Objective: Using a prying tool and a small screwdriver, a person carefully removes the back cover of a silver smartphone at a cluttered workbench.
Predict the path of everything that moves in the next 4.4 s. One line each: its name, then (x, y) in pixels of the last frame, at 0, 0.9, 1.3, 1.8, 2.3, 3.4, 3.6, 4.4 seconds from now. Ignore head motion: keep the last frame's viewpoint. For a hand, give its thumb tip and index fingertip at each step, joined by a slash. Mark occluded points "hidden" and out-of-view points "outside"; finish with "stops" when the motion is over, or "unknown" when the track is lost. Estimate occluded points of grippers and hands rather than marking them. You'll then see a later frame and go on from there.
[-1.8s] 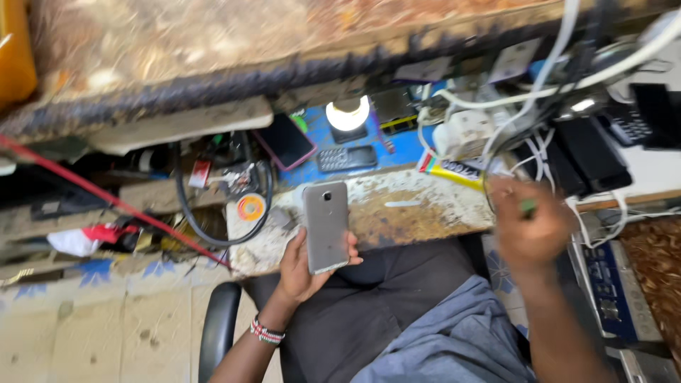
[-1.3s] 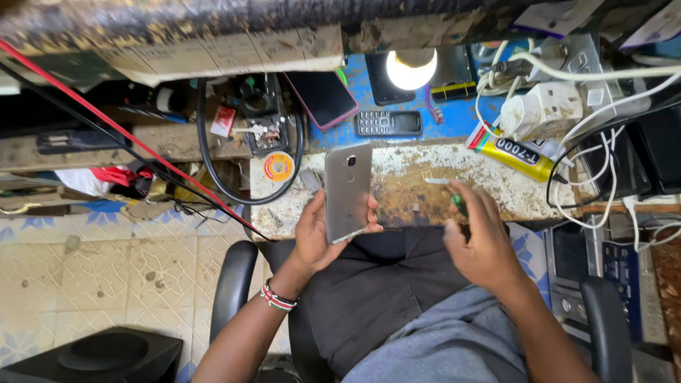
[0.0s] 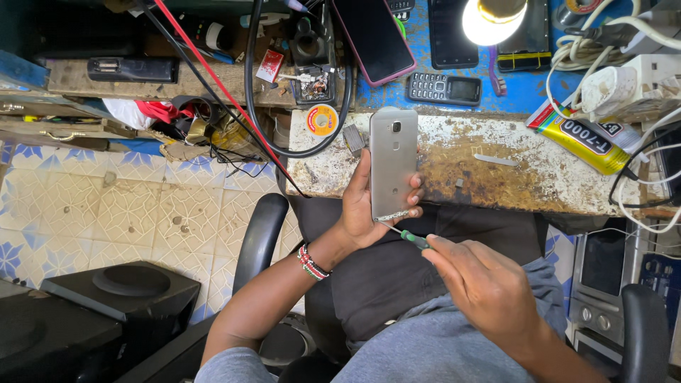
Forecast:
silver smartphone: (394, 164) (390, 166) (386, 168) (389, 165) (393, 164) (439, 169) (430, 163) (427, 163)
green-handled screwdriver: (415, 239) (423, 248) (412, 240) (438, 238) (445, 239) (551, 208) (498, 240) (474, 247)
small silver phone cover strip: (394, 112) (388, 110) (383, 112) (386, 113) (391, 113) (453, 120) (439, 113) (438, 114)
left hand: (366, 157)/(422, 158) (364, 160)/(426, 162) (361, 161)/(418, 162) (364, 160)/(419, 159) (366, 157)/(425, 161) (416, 154)/(470, 173) (403, 150)/(467, 166) (399, 148)/(467, 169)
right hand: (430, 265)/(432, 246) (434, 266)/(419, 267) (435, 271)/(421, 265) (442, 255)/(447, 234) (452, 255)/(448, 238) (568, 229)/(567, 214) (502, 266)/(504, 248) (480, 267)/(479, 251)

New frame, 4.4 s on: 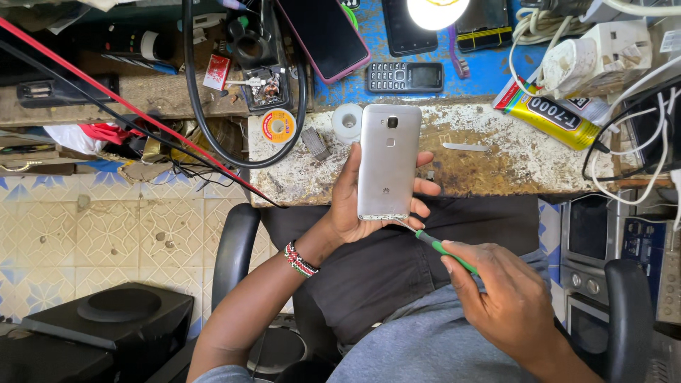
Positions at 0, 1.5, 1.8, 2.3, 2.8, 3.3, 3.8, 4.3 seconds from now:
silver smartphone: (388, 163) (395, 169) (397, 169) (389, 164) (383, 161) (392, 166) (397, 168) (402, 212)
green-handled screwdriver: (442, 248) (457, 238) (440, 237) (458, 235) (463, 232) (488, 203) (495, 203) (524, 161)
small silver phone cover strip: (393, 110) (397, 115) (400, 117) (388, 109) (376, 105) (393, 112) (402, 115) (429, 163)
left hand: (357, 151)/(430, 164) (363, 163)/(432, 172) (367, 166)/(433, 173) (357, 159)/(428, 162) (350, 156)/(420, 156) (361, 155)/(429, 163) (370, 156)/(432, 171) (381, 194)/(440, 213)
right hand: (450, 268)/(447, 252) (453, 259)/(485, 251) (459, 266)/(450, 252) (452, 260)/(460, 234) (465, 252)/(464, 239) (487, 215)/(483, 198) (489, 216)/(488, 202) (523, 210)/(515, 176)

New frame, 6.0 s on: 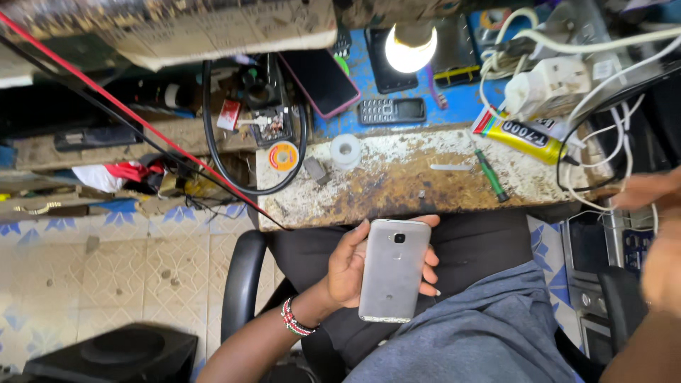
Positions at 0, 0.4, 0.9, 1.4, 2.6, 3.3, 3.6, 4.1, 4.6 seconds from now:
silver smartphone: (394, 270) (394, 282) (396, 287) (397, 285) (426, 327) (425, 325) (426, 332) (422, 328) (425, 333)
thin metal prying blade: hidden (442, 273) (436, 261) (436, 254) (464, 304) (467, 302) hidden hidden hidden
small silver phone cover strip: (401, 226) (401, 245) (405, 259) (407, 256) (444, 297) (444, 296) (448, 300) (443, 291) (447, 297)
left hand: (368, 230)/(440, 229) (366, 231)/(444, 254) (370, 242)/(447, 263) (375, 244)/(446, 255) (426, 284)/(462, 338) (423, 281)/(464, 342) (427, 288)/(471, 330) (419, 287)/(465, 316) (424, 291)/(468, 318)

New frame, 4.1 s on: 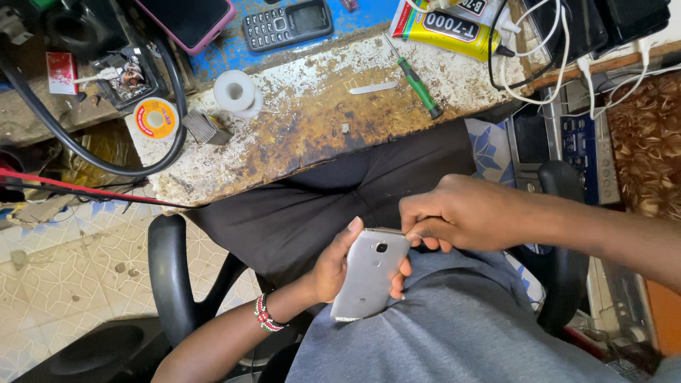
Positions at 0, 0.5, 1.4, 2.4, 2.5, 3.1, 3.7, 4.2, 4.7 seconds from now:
silver smartphone: (370, 274) (374, 279) (374, 281) (376, 283) (377, 280) (378, 285) (366, 268) (362, 279) (358, 289)
thin metal prying blade: hidden hidden hidden (439, 249) (438, 249) (450, 272) (509, 229) hidden hidden
small silver phone cover strip: (385, 232) (390, 237) (386, 235) (386, 240) (387, 236) (395, 253) (438, 192) (425, 200) (425, 231)
left hand: (360, 233)/(413, 250) (366, 237)/(417, 251) (362, 235)/(411, 250) (357, 250)/(413, 248) (356, 246)/(412, 246) (364, 247)/(418, 253) (338, 213)/(414, 232) (332, 220)/(418, 243) (327, 231)/(417, 252)
right hand: (413, 239)/(415, 248) (414, 247)/(420, 254) (404, 247)/(425, 249) (409, 258)/(415, 275) (409, 259)/(414, 274) (409, 281)/(407, 297) (464, 231)/(467, 239) (445, 231)/(440, 224) (438, 250)/(435, 250)

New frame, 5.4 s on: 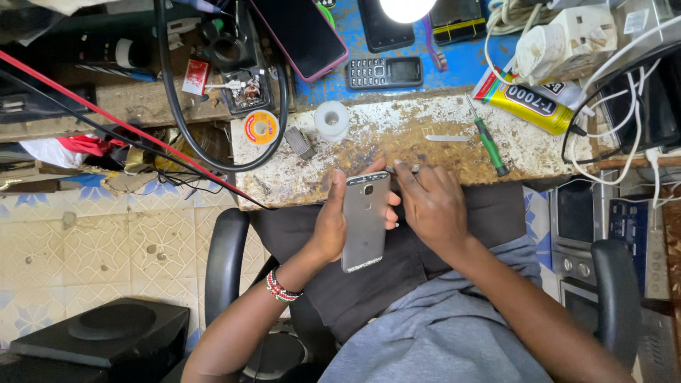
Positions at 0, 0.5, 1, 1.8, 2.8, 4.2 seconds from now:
silver smartphone: (365, 221) (348, 209) (351, 214) (365, 246) (368, 243) (369, 241)
green-handled screwdriver: (488, 143) (488, 143) (487, 142) (487, 204) (475, 247) (459, 236)
small silver phone cover strip: (402, 168) (383, 167) stops
left hand: (338, 178)/(386, 168) (310, 164)/(373, 160) (313, 167)/(383, 169) (335, 195)/(414, 210) (343, 194)/(413, 206) (344, 198)/(404, 198)
right hand: (404, 185)/(398, 170) (451, 163)/(450, 150) (483, 151)/(491, 134) (503, 222)/(502, 215) (482, 269)/(489, 246) (464, 248)/(470, 235)

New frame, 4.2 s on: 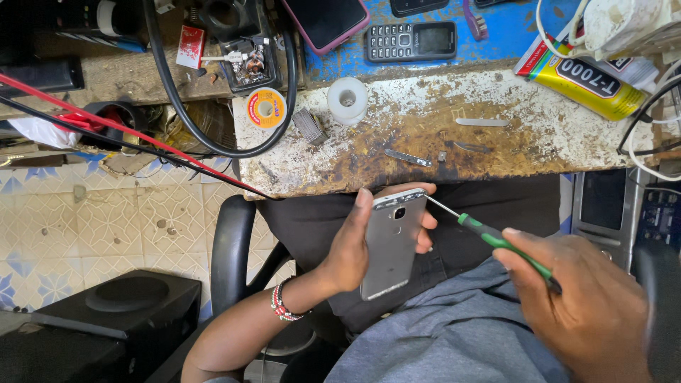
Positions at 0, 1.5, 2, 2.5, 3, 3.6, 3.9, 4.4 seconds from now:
silver smartphone: (392, 245) (385, 227) (385, 228) (384, 228) (418, 207) (411, 217) (409, 222) (411, 229)
green-handled screwdriver: (495, 239) (473, 199) (472, 203) (487, 199) (510, 182) (496, 222) (477, 221) (479, 222)
left hand: (365, 197)/(432, 195) (357, 177)/(411, 180) (353, 176)/(415, 199) (352, 172)/(414, 174) (387, 145)/(464, 167) (390, 156)/(455, 155) (390, 162)/(455, 158) (404, 175)/(460, 159)
right hand: (504, 258)/(512, 243) (483, 216)/(476, 191) (469, 228)/(476, 204) (494, 218)/(490, 202) (519, 207)/(509, 192) (514, 249)/(506, 232) (491, 251)/(486, 229) (497, 243)/(499, 233)

